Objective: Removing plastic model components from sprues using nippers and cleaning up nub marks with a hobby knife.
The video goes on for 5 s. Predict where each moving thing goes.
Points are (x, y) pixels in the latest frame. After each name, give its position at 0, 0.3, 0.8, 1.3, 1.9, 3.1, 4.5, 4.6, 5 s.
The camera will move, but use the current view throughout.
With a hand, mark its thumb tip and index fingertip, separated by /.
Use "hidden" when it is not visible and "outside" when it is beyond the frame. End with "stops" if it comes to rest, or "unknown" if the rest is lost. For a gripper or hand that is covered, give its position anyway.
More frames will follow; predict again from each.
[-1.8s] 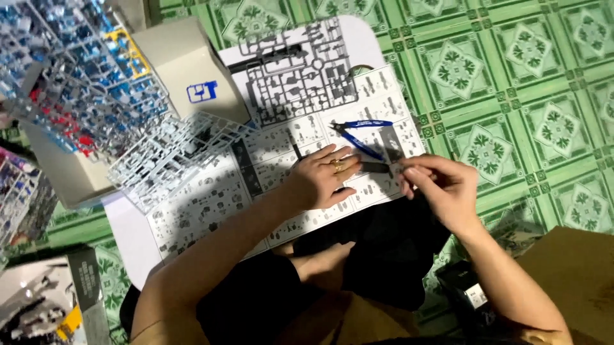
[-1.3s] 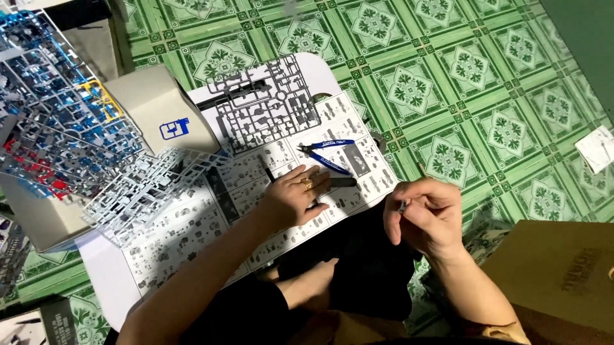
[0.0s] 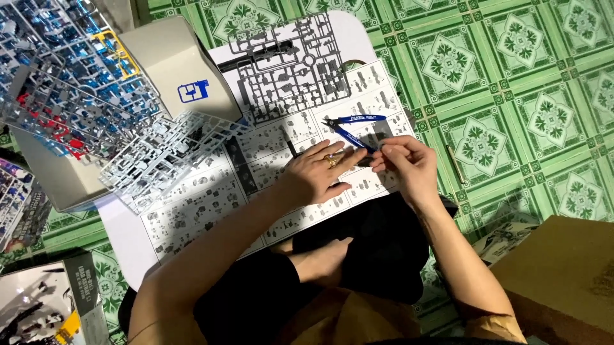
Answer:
small gray plastic model part: (377, 153) (419, 156) (422, 162) (427, 165) (372, 155) (362, 153) (361, 156) (364, 155) hidden
left hand: (349, 185)/(360, 155) (352, 183)/(355, 162) (348, 177)/(346, 161) (349, 177)/(350, 159) (349, 178)/(350, 155) stops
right hand: (386, 148)/(382, 143) (426, 158)/(412, 153) (434, 162)/(423, 165) (434, 171)/(429, 147) (381, 158)/(379, 147) (374, 158)/(373, 157) (366, 160)/(362, 155) (368, 159)/(365, 154) (359, 159)/(360, 154)

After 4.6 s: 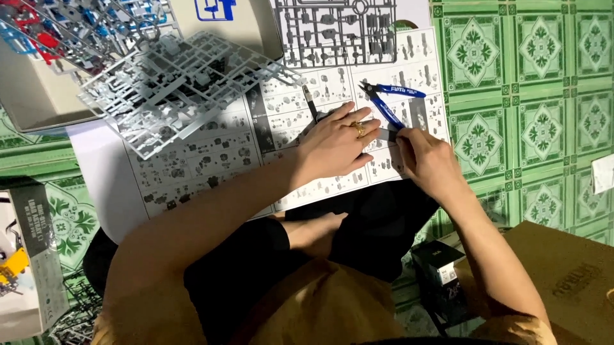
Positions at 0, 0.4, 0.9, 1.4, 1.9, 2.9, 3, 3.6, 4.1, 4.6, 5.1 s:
small gray plastic model part: (396, 136) hidden hidden hidden hidden (361, 120) (342, 151) (393, 118) hidden outside outside
black-handled hobby knife: (314, 112) (314, 112) (314, 112) (314, 112) (314, 112) (314, 112) (314, 112) (314, 112) (314, 112) (591, 75) (546, 89)
left hand: (374, 156)/(377, 131) (372, 156)/(375, 131) (372, 156)/(376, 127) (373, 155)/(376, 129) (374, 145)/(376, 125) (371, 147)/(378, 123) (350, 158)/(355, 140) (339, 198)/(329, 166) unknown
right hand: (401, 141)/(398, 135) (392, 139)/(394, 134) (393, 136)/(398, 131) (394, 137)/(400, 131) (410, 134)/(406, 134) (366, 132)/(365, 131) (344, 144)/(342, 144) (310, 141)/(314, 126) (511, 94)/(482, 71) outside outside

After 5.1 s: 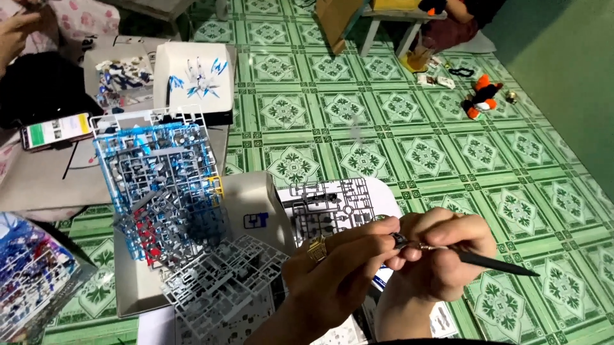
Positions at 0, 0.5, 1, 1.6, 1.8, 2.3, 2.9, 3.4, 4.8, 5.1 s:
small gray plastic model part: (399, 240) (399, 243) (405, 246) (406, 244) (409, 244) (406, 241) (400, 238) (396, 234) (390, 229) (395, 226)
black-handled hobby knife: (475, 260) (484, 279) (489, 283) (489, 281) (490, 284) (489, 281) (478, 268) (474, 279) (458, 278) (464, 275)
left hand: (384, 254)/(387, 243) (379, 257)/(389, 249) (384, 267)/(396, 252) (391, 262)/(395, 247) (393, 260)/(396, 247) (388, 253)/(395, 243) (383, 250)/(389, 240) (384, 246)/(386, 237) (383, 244)/(380, 240) (386, 242)/(385, 236)
right hand: (449, 249)/(438, 243) (450, 263)/(438, 255) (448, 266)/(441, 257) (446, 258)/(439, 254) (449, 259)/(443, 253) (442, 255)/(440, 249) (440, 248)/(432, 246) (437, 254)/(441, 244) (414, 252)/(429, 241) (431, 243)/(445, 234)

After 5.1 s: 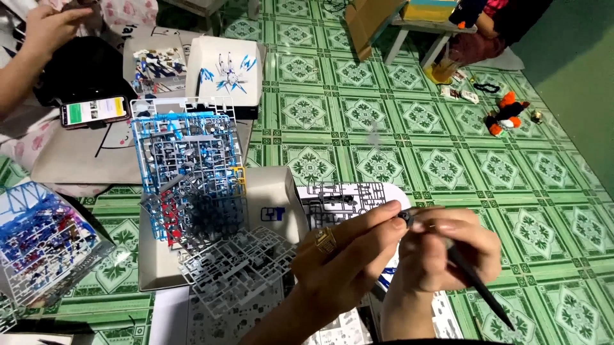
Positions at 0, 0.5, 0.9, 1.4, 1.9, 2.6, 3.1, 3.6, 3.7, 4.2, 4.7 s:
small gray plastic model part: (406, 218) (403, 210) (401, 207) (400, 214) (407, 219) (418, 221) (416, 221) (419, 221) (420, 221) (419, 219) (416, 218)
black-handled hobby knife: (470, 275) (459, 277) (466, 271) (482, 244) (481, 266) (501, 272) (500, 273) (502, 272) (501, 271) (500, 268) (496, 264)
left hand: (396, 233)/(396, 226) (395, 222)/(387, 202) (390, 221)/(385, 203) (399, 224)/(385, 214) (401, 227)/(394, 214) (407, 227)/(405, 216) (408, 227)/(404, 215) (410, 228)/(406, 215) (410, 227)/(407, 215) (409, 227)/(406, 214) (411, 225)/(399, 213)
right hand: (440, 237)/(454, 230) (445, 225)/(446, 215) (457, 224)/(453, 210) (459, 227)/(453, 224) (469, 245)/(454, 235) (487, 240)/(463, 238) (478, 240)/(458, 236) (476, 239)/(456, 236) (474, 237)/(455, 236) (487, 242)/(463, 236) (481, 240)/(467, 228)

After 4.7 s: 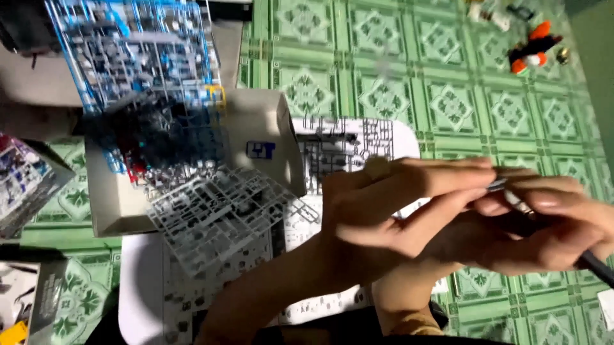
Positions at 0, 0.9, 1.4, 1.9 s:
small gray plastic model part: (496, 185) (482, 172) (485, 176) (488, 167)
black-handled hobby knife: (585, 257) (582, 254) (586, 263) outside
left hand: (477, 192)/(475, 176) (457, 183)/(471, 154) (464, 194)/(484, 159) (476, 193)/(488, 149)
right hand: (570, 222)/(548, 203) (592, 218)/(557, 202) (565, 199)/(561, 189) outside

